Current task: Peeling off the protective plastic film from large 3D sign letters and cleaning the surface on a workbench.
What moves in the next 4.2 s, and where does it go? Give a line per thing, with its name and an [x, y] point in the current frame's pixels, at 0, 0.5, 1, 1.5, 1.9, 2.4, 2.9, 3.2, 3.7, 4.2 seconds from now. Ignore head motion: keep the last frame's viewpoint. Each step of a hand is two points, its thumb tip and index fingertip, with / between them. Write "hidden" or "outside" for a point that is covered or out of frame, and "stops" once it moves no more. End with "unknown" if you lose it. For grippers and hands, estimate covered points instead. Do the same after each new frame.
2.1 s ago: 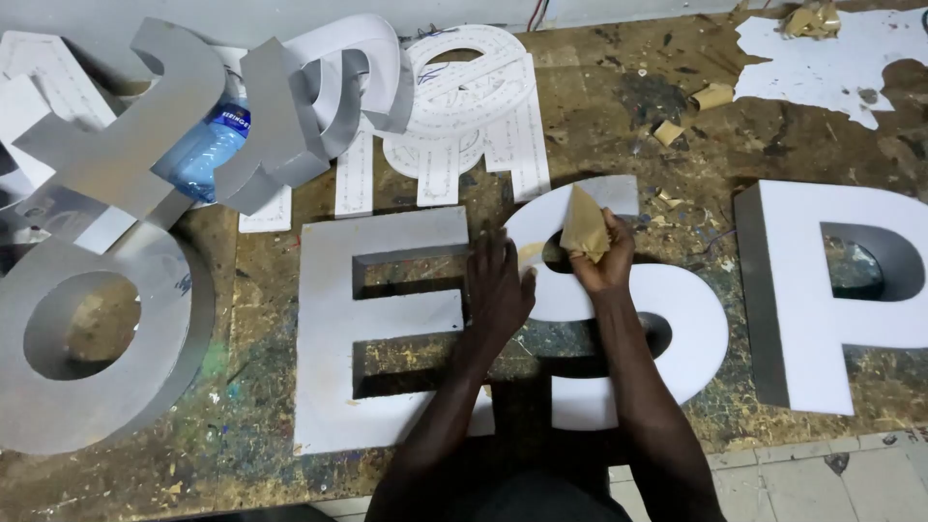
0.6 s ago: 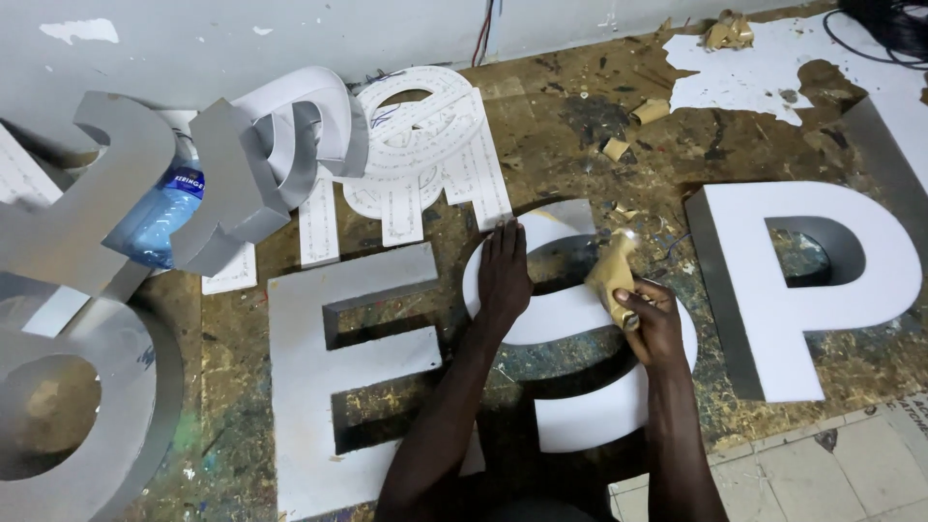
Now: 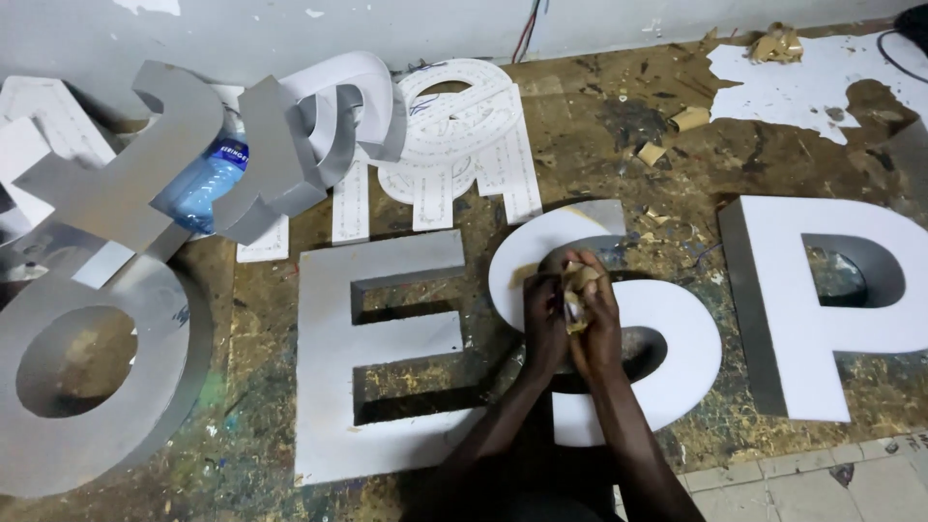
crumpled brown protective film: [577, 296] [597, 281] hidden hidden hidden hidden [524, 274] [545, 269] [585, 258] [612, 297]
left hand: [565, 283]/[566, 272] [497, 255]/[499, 249] [501, 279]/[503, 267] stops
right hand: [588, 286]/[591, 262] [573, 264]/[566, 268] [514, 280]/[523, 279] [515, 282]/[521, 281] [518, 289]/[515, 285] [518, 282]/[521, 281] [523, 284]/[531, 264] [532, 272]/[536, 270] [588, 238]/[590, 244] [630, 263]/[613, 260]

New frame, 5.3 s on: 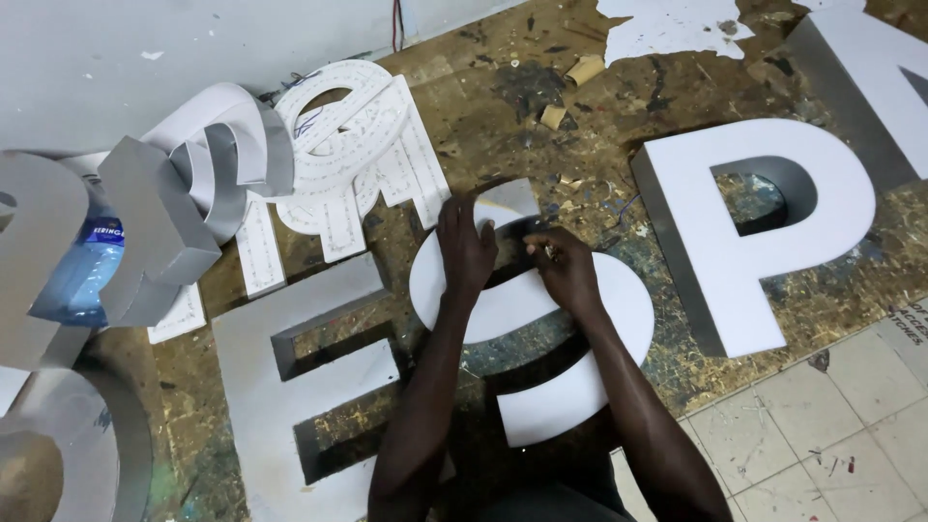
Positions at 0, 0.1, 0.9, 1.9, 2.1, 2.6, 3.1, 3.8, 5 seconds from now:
crumpled brown protective film: [548, 252] hidden hidden hidden hidden hidden hidden hidden [523, 196]
left hand: [488, 221]/[473, 192] [487, 220]/[455, 189] [465, 222]/[420, 188] [464, 221]/[441, 191] [462, 221]/[441, 191] [461, 222]/[446, 194] [464, 223]/[449, 194] [465, 219]/[452, 195] [501, 227]/[490, 205]
right hand: [529, 245]/[526, 236] [522, 235]/[518, 228] [470, 196]/[480, 203] [477, 190]/[482, 196] [476, 191]/[484, 196] [480, 203]/[476, 193] [476, 198]/[479, 194] [475, 197]/[484, 206] [510, 170]/[515, 183]

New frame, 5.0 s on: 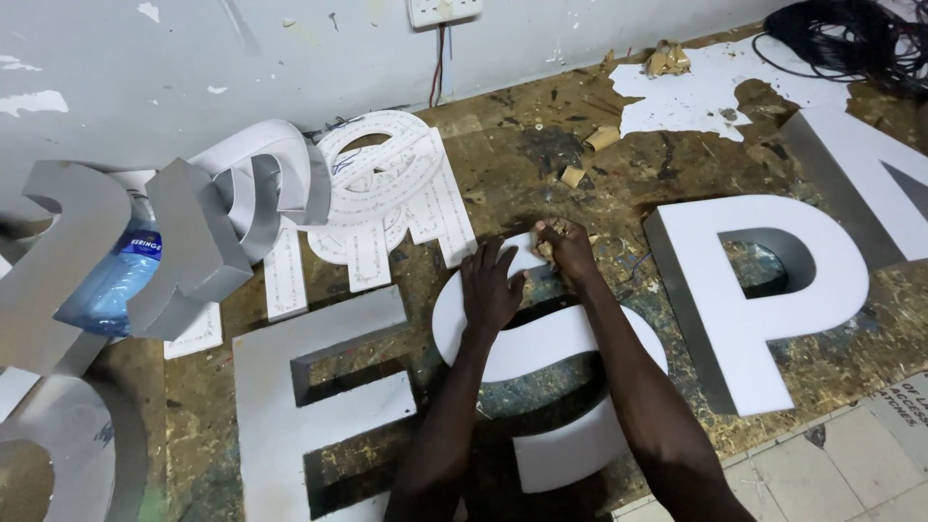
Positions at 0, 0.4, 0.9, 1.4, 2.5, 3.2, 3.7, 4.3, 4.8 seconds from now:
crumpled brown protective film: [547, 244] [558, 255] [570, 262] [608, 262] [566, 332] [554, 339] [623, 211] [602, 172] [602, 172]
left hand: [525, 270]/[515, 249] [525, 269]/[515, 250] [527, 270]/[514, 250] [526, 272]/[515, 251] [580, 346]/[584, 341] [548, 343]/[556, 332] [582, 330]/[577, 316] [636, 333]/[600, 302] [471, 429]/[456, 390]
right hand: [537, 219]/[540, 231] [558, 224]/[554, 232] [578, 232]/[575, 242] [626, 231]/[622, 239] [595, 298]/[582, 295] [564, 353]/[560, 329] [643, 290]/[682, 233] [555, 329]/[533, 334] [460, 433]/[455, 414]

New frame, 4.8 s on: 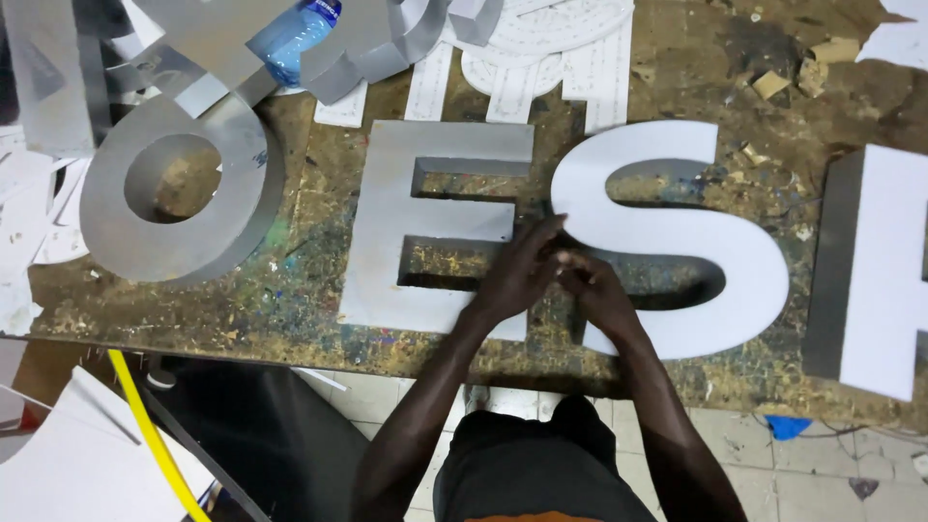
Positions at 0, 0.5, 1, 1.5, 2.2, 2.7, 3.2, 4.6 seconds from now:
left hand: [566, 259]/[568, 217] [514, 290]/[527, 289] [512, 291]/[523, 285] [512, 293]/[520, 293] [510, 296]/[521, 293] [513, 295]/[523, 291] [513, 294]/[526, 289] [509, 299]/[513, 299]
right hand: [549, 265]/[548, 252] [524, 305]/[519, 296] [520, 308]/[525, 295] [526, 304]/[524, 300] [525, 307]/[519, 296] [514, 304]/[519, 300] [527, 302]/[536, 299] [520, 326]/[516, 310]

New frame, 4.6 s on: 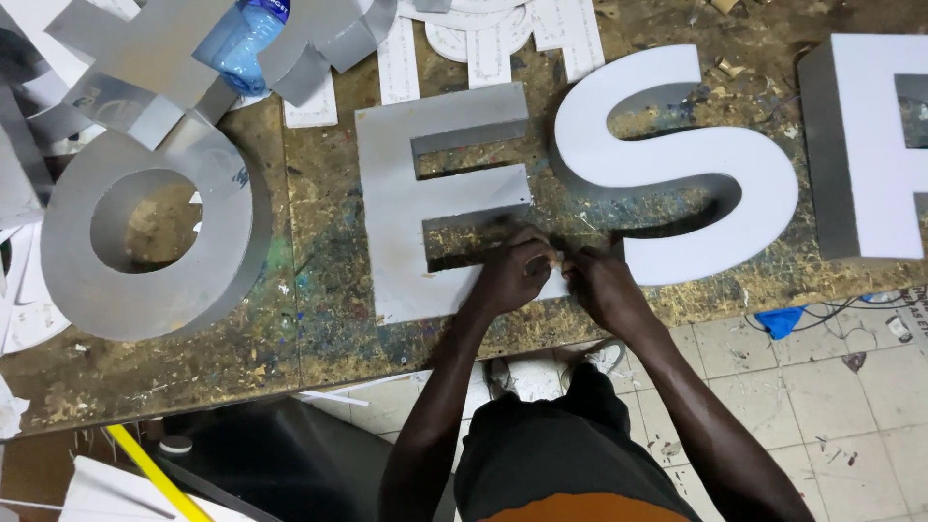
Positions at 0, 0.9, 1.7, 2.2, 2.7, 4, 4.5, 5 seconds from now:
left hand: [553, 257]/[556, 256] [552, 270]/[556, 267] [550, 276]/[553, 273] [549, 272]/[554, 270] [549, 274]/[552, 271] [549, 274]/[555, 273] [553, 273]/[558, 268] [552, 280]/[551, 271]
right hand: [564, 282]/[554, 268] [565, 284]/[551, 257] [574, 275]/[551, 265] [579, 281]/[554, 265] [580, 275]/[563, 268] [577, 283]/[566, 275] [573, 271]/[570, 268] [573, 261]/[546, 262]

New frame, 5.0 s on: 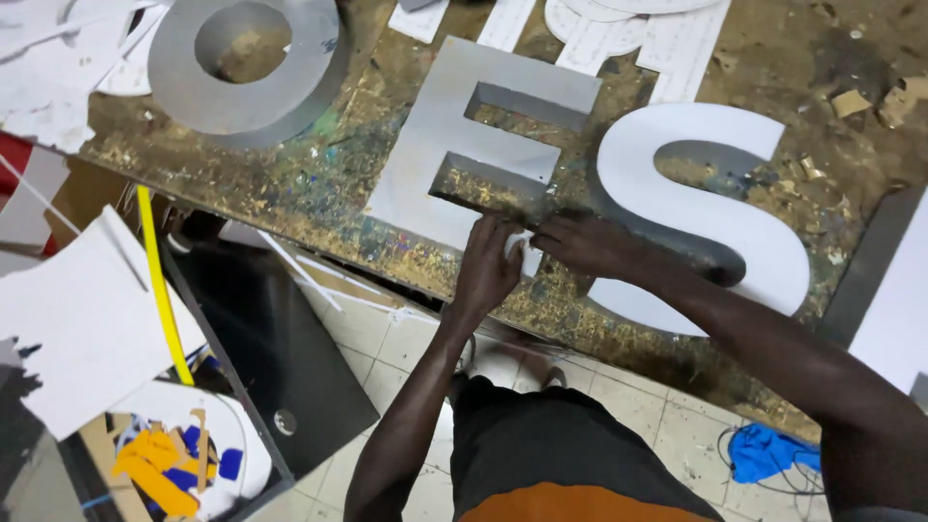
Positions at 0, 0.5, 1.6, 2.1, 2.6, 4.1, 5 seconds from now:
thin grey protective film flap: hidden hidden hidden hidden [528, 249] [523, 236] [516, 229]
left hand: [519, 243]/[522, 234] [540, 276]/[533, 269] [542, 277]/[531, 274] [549, 276]/[533, 267] [535, 263]/[521, 254] [519, 230]/[513, 211] [520, 233]/[518, 225]
right hand: [560, 257]/[534, 241] [559, 249]/[533, 251] [543, 243]/[518, 257] [541, 248]/[526, 251] [531, 238]/[520, 236] [539, 228]/[527, 226] [534, 246]/[528, 235]

